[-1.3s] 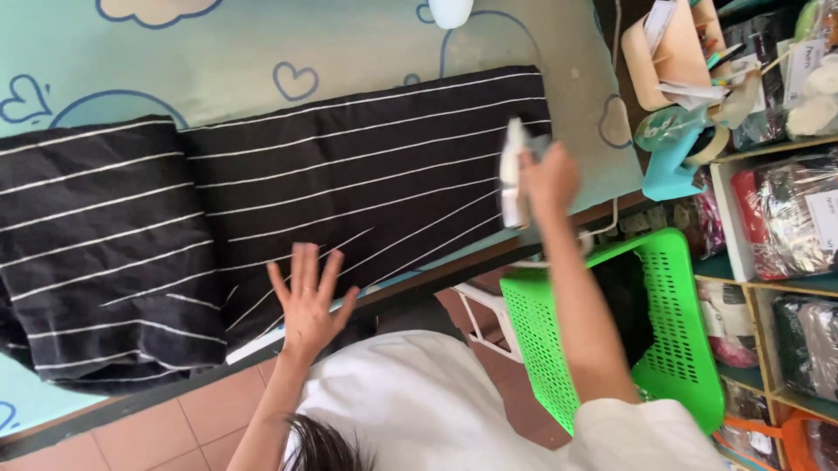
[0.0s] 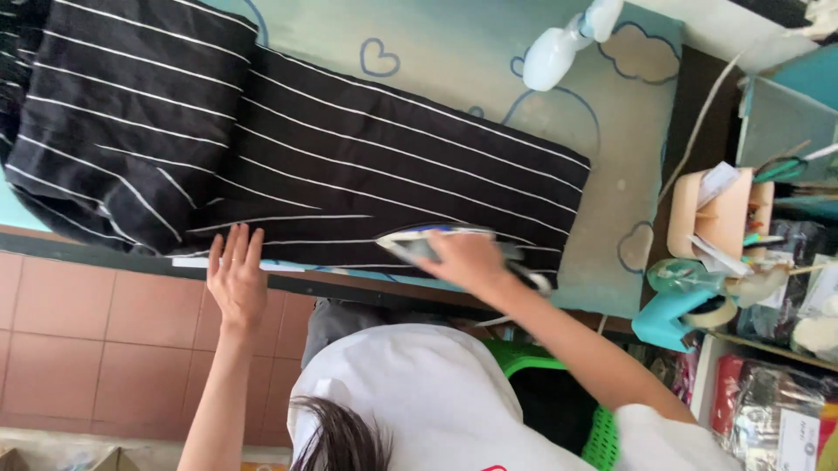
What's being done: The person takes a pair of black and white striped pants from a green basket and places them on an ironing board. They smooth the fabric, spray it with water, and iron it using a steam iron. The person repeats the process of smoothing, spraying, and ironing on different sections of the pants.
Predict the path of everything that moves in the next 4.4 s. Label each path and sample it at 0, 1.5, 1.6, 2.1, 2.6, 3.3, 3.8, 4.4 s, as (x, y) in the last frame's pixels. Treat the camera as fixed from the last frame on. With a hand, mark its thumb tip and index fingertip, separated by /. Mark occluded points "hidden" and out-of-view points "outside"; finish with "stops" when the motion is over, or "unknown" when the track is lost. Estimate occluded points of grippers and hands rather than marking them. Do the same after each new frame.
grey and white steam iron: (443, 251) (491, 255) (497, 251) (447, 209) (537, 198) (409, 127) (557, 200) (503, 233)
left hand: (248, 250)/(264, 231) (389, 275)/(391, 265) (383, 276)/(384, 267) (400, 245)/(398, 234) (419, 271)/(408, 233) (380, 262)/(356, 233) (432, 254)/(425, 212) (415, 251)/(400, 213)
right hand: (417, 266)/(433, 248) (463, 265)/(477, 250) (467, 263)/(483, 249) (436, 204)/(455, 200) (526, 177)/(550, 183) (378, 108)/(399, 104) (555, 171)/(570, 183) (495, 220)/(513, 227)

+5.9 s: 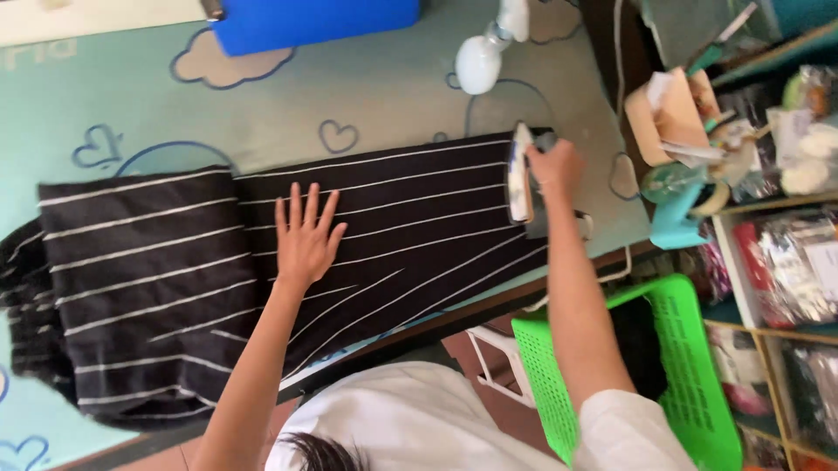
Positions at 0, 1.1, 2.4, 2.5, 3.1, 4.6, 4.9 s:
grey and white steam iron: (530, 178) (359, 242) (276, 256) (283, 229) (180, 271) (133, 220) (199, 263)
black pants with white stripes: (281, 262) (281, 262) (313, 266) (309, 263) (303, 273) (288, 274) (290, 269)
left hand: (347, 223)/(339, 190) (251, 191)/(248, 162) (153, 274)/(150, 262) (125, 302)/(124, 301) (54, 271)/outside (19, 245)/(20, 259) (24, 242)/(25, 258)
right hand: (531, 146)/(547, 151) (344, 239)/(364, 227) (253, 278)/(268, 255) (252, 245)/(277, 226) (152, 305)/(149, 280) (102, 237)/(131, 218) (163, 288)/(188, 267)

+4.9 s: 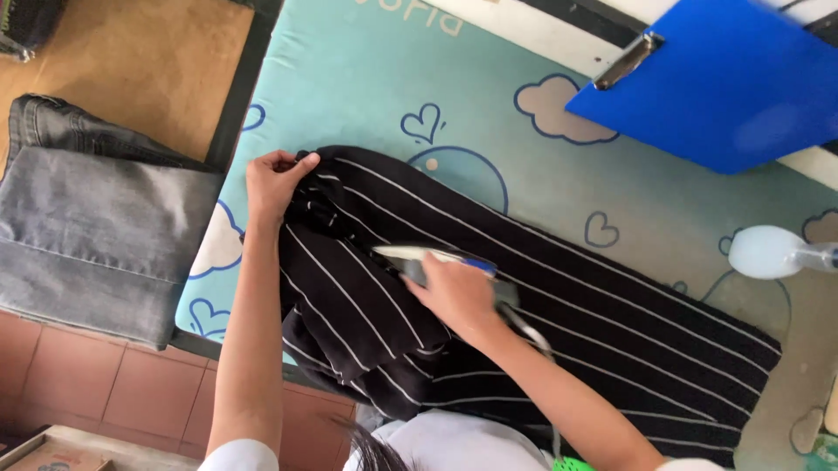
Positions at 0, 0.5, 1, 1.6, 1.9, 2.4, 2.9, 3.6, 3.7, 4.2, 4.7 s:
grey and white steam iron: (443, 273) (450, 277) (408, 191) (481, 250) (569, 282) (686, 358) (649, 363) (441, 220) (423, 208) (536, 345) (510, 327)
left hand: (318, 157)/(304, 165) (310, 158)/(302, 162) (308, 153)/(296, 160) (405, 217)/(374, 176) (409, 222)/(384, 178) (525, 252)/(529, 223) (484, 234)/(481, 209) (337, 183)/(339, 173) (334, 201)/(337, 189) (466, 406)/(478, 403) (503, 416)/(517, 413)
right hand: (406, 276)/(429, 268) (411, 281)/(429, 267) (370, 198)/(389, 187) (461, 243)/(484, 240) (556, 264)/(575, 274) (694, 343)/(699, 355) (649, 348)/(661, 350) (406, 220)/(425, 218) (390, 204)/(410, 206) (499, 346)/(517, 334) (490, 321)/(508, 312)

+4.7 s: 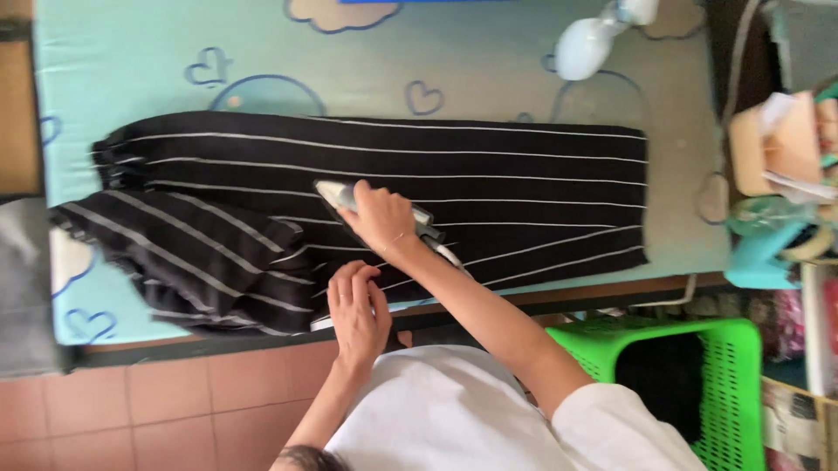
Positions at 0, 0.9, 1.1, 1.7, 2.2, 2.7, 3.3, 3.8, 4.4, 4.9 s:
grey and white steam iron: (373, 213) (552, 236) (624, 228) (458, 236) (410, 268) (382, 278) (313, 308) (326, 298) (370, 257) (468, 223)
black pants with white stripes: (367, 212) (367, 212) (367, 212) (367, 212) (367, 212) (384, 212) (384, 210) (381, 205) (372, 212) (372, 212)
left hand: (375, 284)/(382, 274) (504, 283)/(502, 243) (502, 295)/(507, 259) (358, 292)/(365, 276) (318, 343)/(320, 322) (248, 295)/(251, 288) (255, 286)/(252, 284) (225, 311)/(209, 320) (220, 308)/(200, 307) (418, 247)/(412, 221)
right hand: (350, 214)/(366, 201) (548, 223)/(563, 224) (613, 216)/(631, 223) (437, 246)/(452, 230) (385, 292)/(393, 267) (350, 303)/(362, 276) (291, 341)/(287, 316) (302, 328)/(304, 302) (348, 258)/(373, 248) (455, 209)/(478, 210)

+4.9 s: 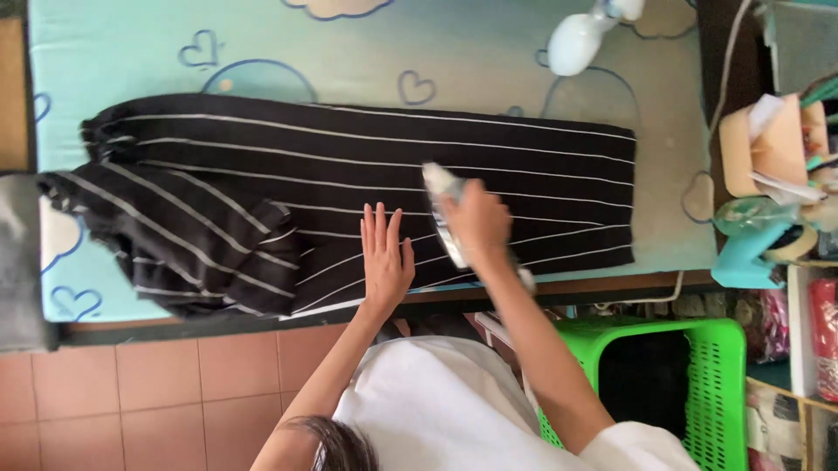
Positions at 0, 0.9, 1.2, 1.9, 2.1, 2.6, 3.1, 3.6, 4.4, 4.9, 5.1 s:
grey and white steam iron: (454, 216) (521, 174) (585, 172) (285, 159) (233, 136) (378, 153) (610, 176) (625, 170) (684, 127) (694, 123) (694, 123)
left hand: (404, 238)/(398, 211) (458, 237)/(443, 202) (456, 235)/(441, 199) (377, 255)/(329, 240) (378, 255)/(341, 229) (380, 229)/(365, 209) (543, 244)/(541, 205) (609, 271)/(625, 240) (503, 231)/(497, 199) (433, 258)/(410, 233) (381, 283)/(361, 261)
right hand: (442, 202)/(465, 203) (523, 158)/(538, 160) (583, 145)/(603, 150) (249, 170)/(264, 154) (188, 155)/(202, 138) (348, 129)/(376, 129) (613, 142)/(633, 155) (643, 142)/(654, 152) (673, 149)/(711, 150) (456, 210)/(457, 202) (347, 231)/(342, 220)

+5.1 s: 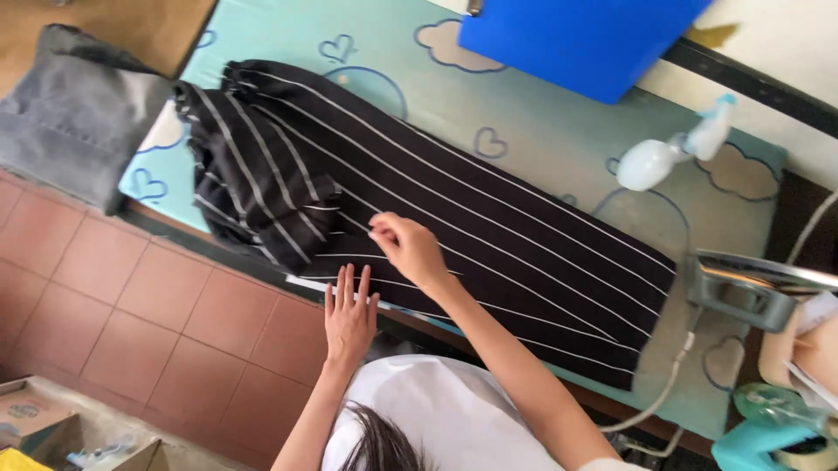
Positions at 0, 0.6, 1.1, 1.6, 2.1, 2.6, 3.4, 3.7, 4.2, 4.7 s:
black pants with white stripes: (409, 220) (400, 228) (395, 205) (393, 208) (403, 215) (410, 219) (403, 216) (409, 221) stops
left hand: (380, 294)/(372, 266) (281, 238)/(265, 234) (232, 173)/(200, 156) (353, 218)/(353, 207) (319, 208)/(300, 179) (300, 207)/(291, 206) (582, 369)/(596, 364) (605, 387)/(615, 378) (617, 400)/(612, 391) (507, 329)/(521, 316)
right hand: (373, 233)/(373, 222) (306, 153)/(314, 144) (275, 189)/(293, 147) (325, 159)/(364, 121) (476, 244)/(495, 227) (327, 148)/(350, 124) (630, 256)/(637, 248) (649, 274)/(649, 267) (628, 276)/(676, 261) (619, 357)/(626, 372)

